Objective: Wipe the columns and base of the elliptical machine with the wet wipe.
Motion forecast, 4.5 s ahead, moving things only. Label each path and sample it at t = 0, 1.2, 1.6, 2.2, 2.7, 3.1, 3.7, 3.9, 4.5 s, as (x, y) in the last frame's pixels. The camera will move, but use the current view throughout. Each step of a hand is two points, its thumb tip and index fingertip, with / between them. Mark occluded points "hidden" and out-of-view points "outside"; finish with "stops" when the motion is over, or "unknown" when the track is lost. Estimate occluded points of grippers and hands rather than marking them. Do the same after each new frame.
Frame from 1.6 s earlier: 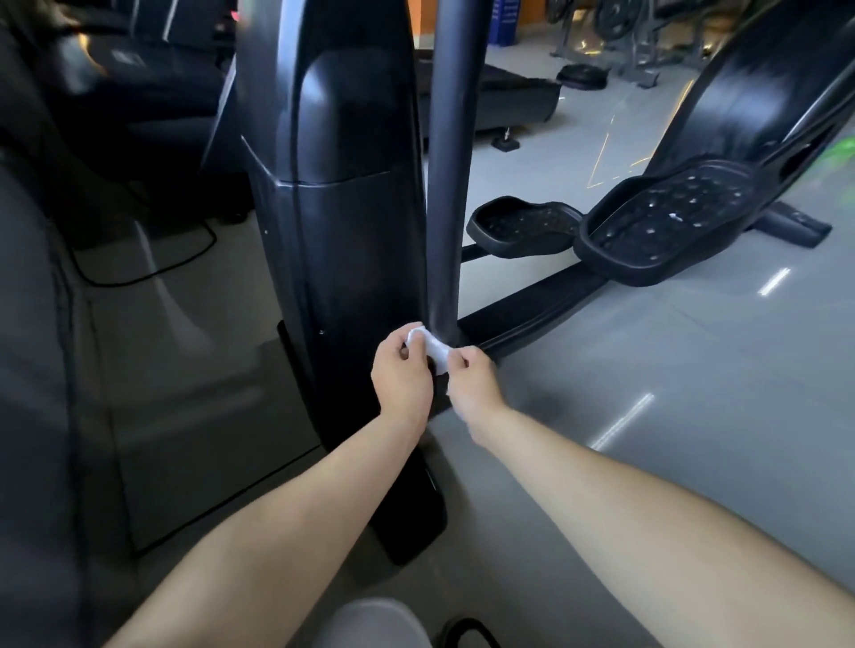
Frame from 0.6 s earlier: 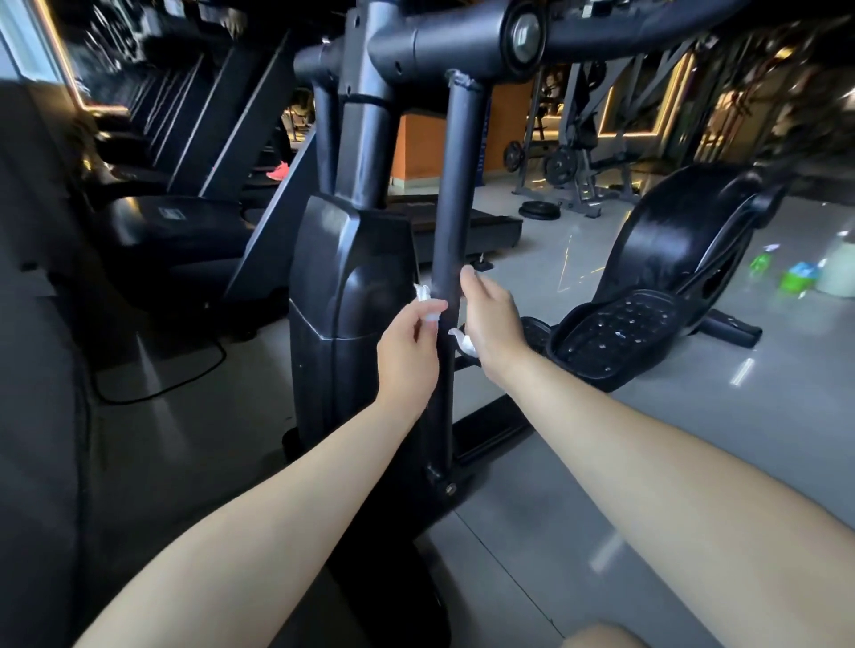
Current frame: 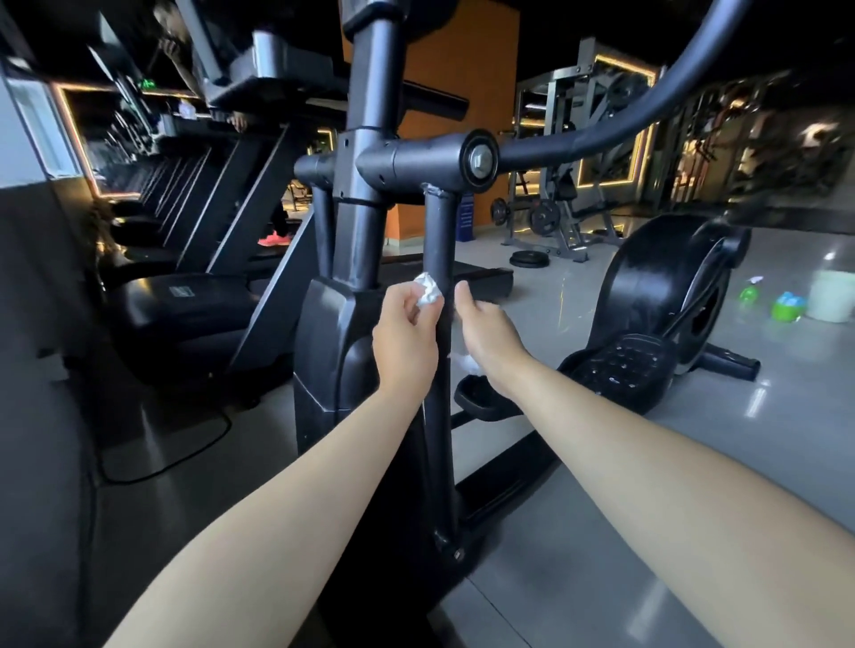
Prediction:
white wet wipe: (426, 289) (437, 306) (436, 322) (433, 449) (437, 513) (445, 512) hidden hidden hidden
white wet wipe: (469, 363) (469, 378) (465, 408) (461, 483) (473, 560) (460, 578) (457, 480) (454, 434) (461, 268)
left hand: (432, 296)/(430, 299) (442, 311)/(436, 307) (444, 320)/(442, 323) (431, 454)/(434, 458) (436, 525)/(437, 516) (448, 535)/(427, 473) (440, 441)/(451, 424) (437, 378)/(448, 374) (429, 253)/(442, 240)
right hand: (462, 279)/(445, 315) (461, 306)/(439, 321) (457, 336)/(437, 361) (456, 413)/(442, 435) (463, 505)/(461, 526) (440, 513)/(439, 518) (447, 438)/(437, 440) (450, 386)/(430, 382) (461, 239)/(473, 228)

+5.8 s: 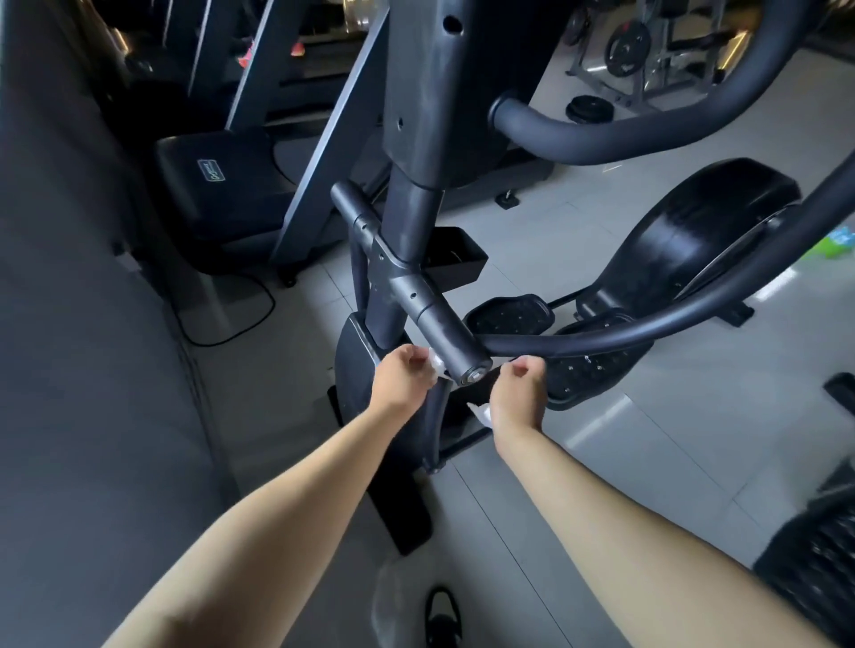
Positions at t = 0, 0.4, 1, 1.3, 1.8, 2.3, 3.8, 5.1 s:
white wet wipe: (438, 363) (425, 282) (413, 293) (442, 322) (469, 351) (465, 350) (458, 338) hidden
white wet wipe: (481, 414) (478, 407) (473, 395) (470, 390) (477, 406) (482, 423) (516, 401) hidden
left hand: (434, 359)/(434, 363) (413, 283)/(426, 290) (398, 295)/(413, 271) (438, 328)/(453, 311) (462, 346)/(471, 346) (455, 349)/(466, 348) (451, 336)/(459, 337) (695, 245)/(705, 251)
right hand: (512, 369)/(509, 363) (459, 321)/(457, 312) (481, 325)/(468, 330) (478, 326)/(466, 318) (491, 345)/(477, 341) (496, 365)/(483, 342) (489, 346)/(471, 332) (740, 249)/(718, 252)

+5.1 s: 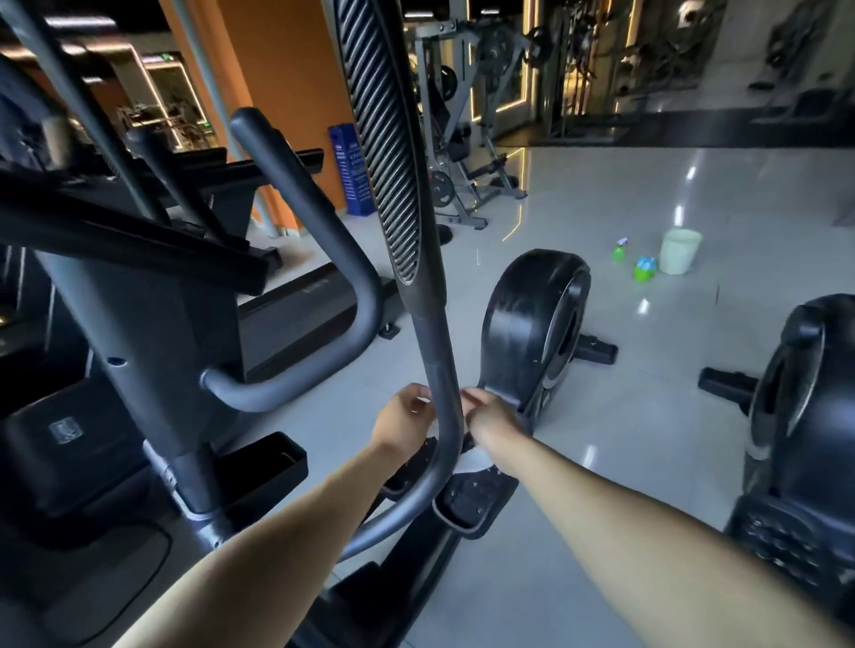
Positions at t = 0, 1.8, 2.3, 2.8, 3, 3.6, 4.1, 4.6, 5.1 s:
white wet wipe: hidden (352, 353) (318, 372) (320, 429) (324, 475) (349, 531) (336, 544) (392, 497) (451, 442)
white wet wipe: hidden (363, 372) (342, 387) (345, 435) (354, 473) (383, 502) (375, 512) (415, 474) (468, 429)
left hand: (427, 404)/(431, 409) (350, 364)/(344, 342) (326, 383)/(315, 368) (319, 417)/(301, 432) (335, 483)/(317, 477) (390, 530)/(365, 542) (391, 532)/(372, 536) (410, 479)/(401, 490) (438, 456)/(428, 446)
right hand: (458, 395)/(445, 404) (362, 335)/(365, 351) (318, 350)/(326, 364) (297, 409)/(312, 420) (298, 463)/(311, 468) (346, 521)/(356, 540) (336, 536)/(344, 553) (389, 493)/(395, 520) (440, 439)/(456, 449)

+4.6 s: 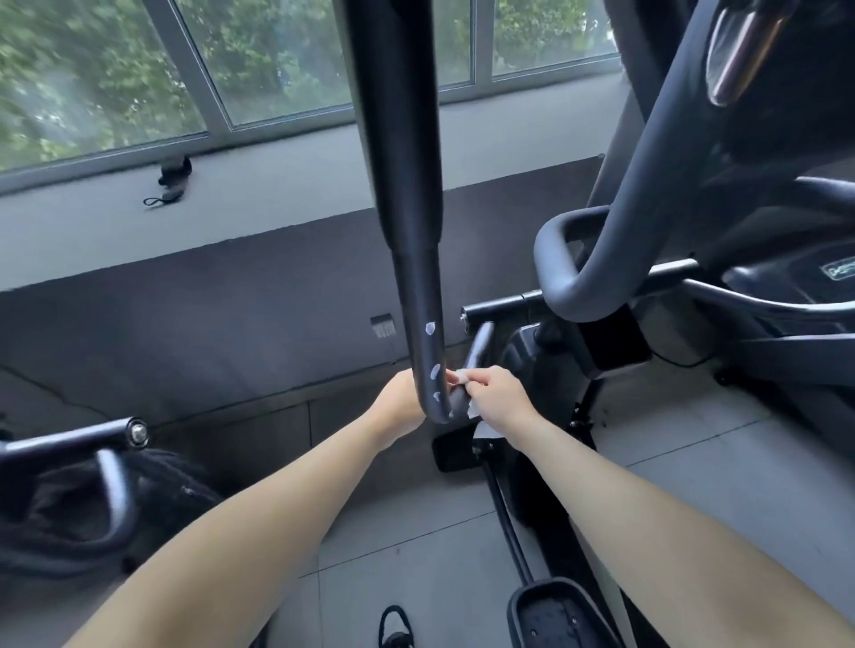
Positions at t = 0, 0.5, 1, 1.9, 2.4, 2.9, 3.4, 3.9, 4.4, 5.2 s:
white wet wipe: (461, 378) (450, 432) (430, 437) (452, 380) (419, 358) (441, 353) (422, 360) (425, 396) (412, 360) (452, 368)
white wet wipe: (486, 430) (459, 472) (437, 493) (458, 485) (470, 464) (475, 471) (468, 456) (468, 474) (474, 459) (471, 462)
left hand: (460, 394)/(460, 387) (437, 399)/(455, 398) (419, 409)/(432, 376) (444, 388)/(428, 380) (399, 357)/(395, 373) (440, 353)/(420, 365) (445, 337)/(391, 325) (451, 404)/(403, 393) (431, 342)/(385, 348) (441, 387)/(424, 399)
right hand: (474, 386)/(447, 378) (458, 419)/(428, 416) (428, 408)/(411, 417) (441, 413)/(423, 416) (472, 382)/(450, 356) (467, 387)/(443, 375) (464, 370)/(436, 358) (444, 393)/(430, 377) (453, 365)/(429, 359) (461, 373)/(438, 389)

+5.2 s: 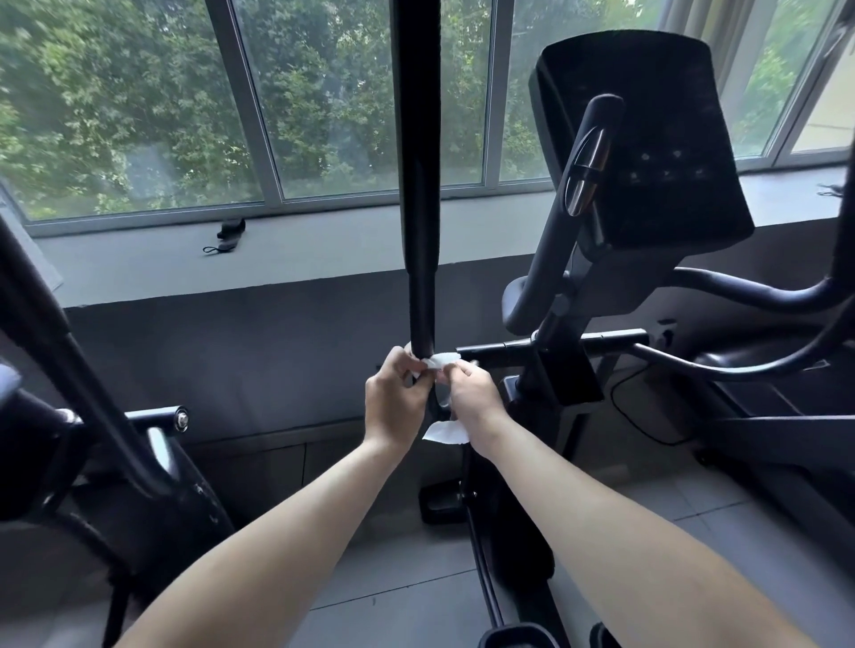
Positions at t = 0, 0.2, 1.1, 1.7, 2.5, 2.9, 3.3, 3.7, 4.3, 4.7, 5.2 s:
white wet wipe: (438, 362) (435, 382) (432, 281) (425, 359) (428, 293) (423, 322) (423, 289) (428, 351) (393, 334) (390, 371) (380, 389)
white wet wipe: (446, 433) (446, 432) (442, 393) (443, 424) (439, 373) (419, 392) (436, 369) (435, 388) (450, 351) (403, 436) (394, 439)
left hand: (430, 376)/(418, 379) (431, 397)/(417, 400) (427, 286)/(415, 293) (424, 358)/(411, 363) (423, 300)/(406, 304) (428, 324)/(407, 332) (423, 295)/(405, 301) (425, 355)/(411, 361) (390, 319)/(386, 326) (378, 357)/(386, 367) (374, 376)/(370, 369)
right hand: (445, 369)/(428, 381) (443, 363)/(423, 376) (439, 316)/(420, 330) (444, 348)/(426, 367) (454, 339)/(460, 331) (422, 377)/(438, 350) (438, 350)/(433, 335) (439, 361)/(429, 343) (421, 335)/(427, 327) (399, 379)/(394, 381) (398, 386)/(391, 382)

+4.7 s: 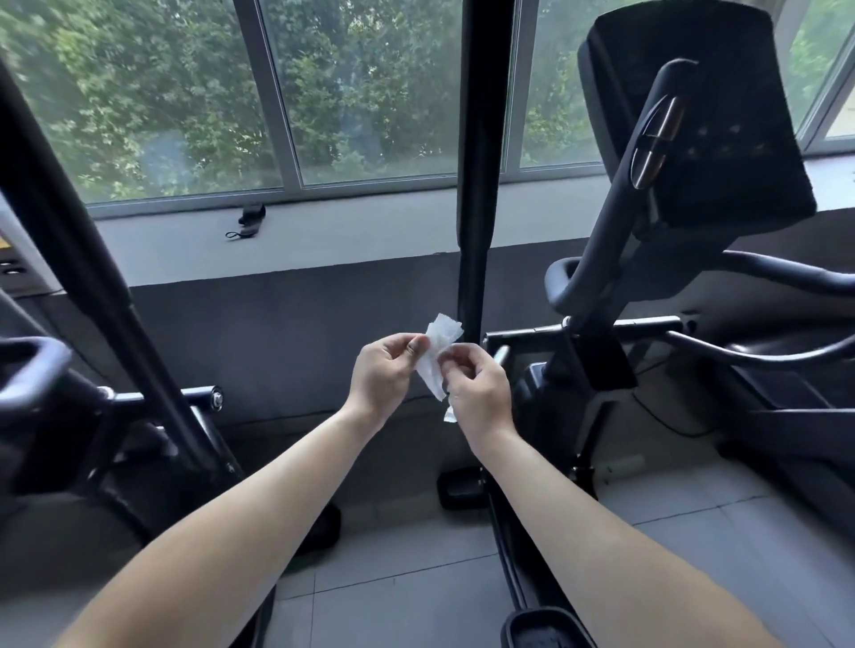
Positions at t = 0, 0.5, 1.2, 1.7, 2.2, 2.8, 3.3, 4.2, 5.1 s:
white wet wipe: (437, 350) (426, 368) (434, 368) (415, 372) (422, 364) (460, 296) (457, 356) (460, 355) (463, 394)
white wet wipe: (450, 414) (440, 418) (442, 415) (445, 430) (433, 422) (477, 381) (479, 394) (491, 420) (496, 435)
left hand: (425, 335)/(432, 345) (422, 354)/(415, 348) (425, 348)/(424, 368) (385, 355)/(390, 348) (422, 356)/(442, 366) (464, 305)/(464, 297) (463, 373)/(463, 375) (469, 373)/(473, 371) (467, 410)/(471, 409)
right hand: (446, 358)/(441, 359) (443, 365)/(436, 361) (455, 362)/(450, 355) (461, 385)/(449, 376) (425, 371)/(422, 358) (479, 327)/(467, 311) (484, 345)/(466, 334) (479, 388)/(458, 374) (486, 402)/(466, 381)

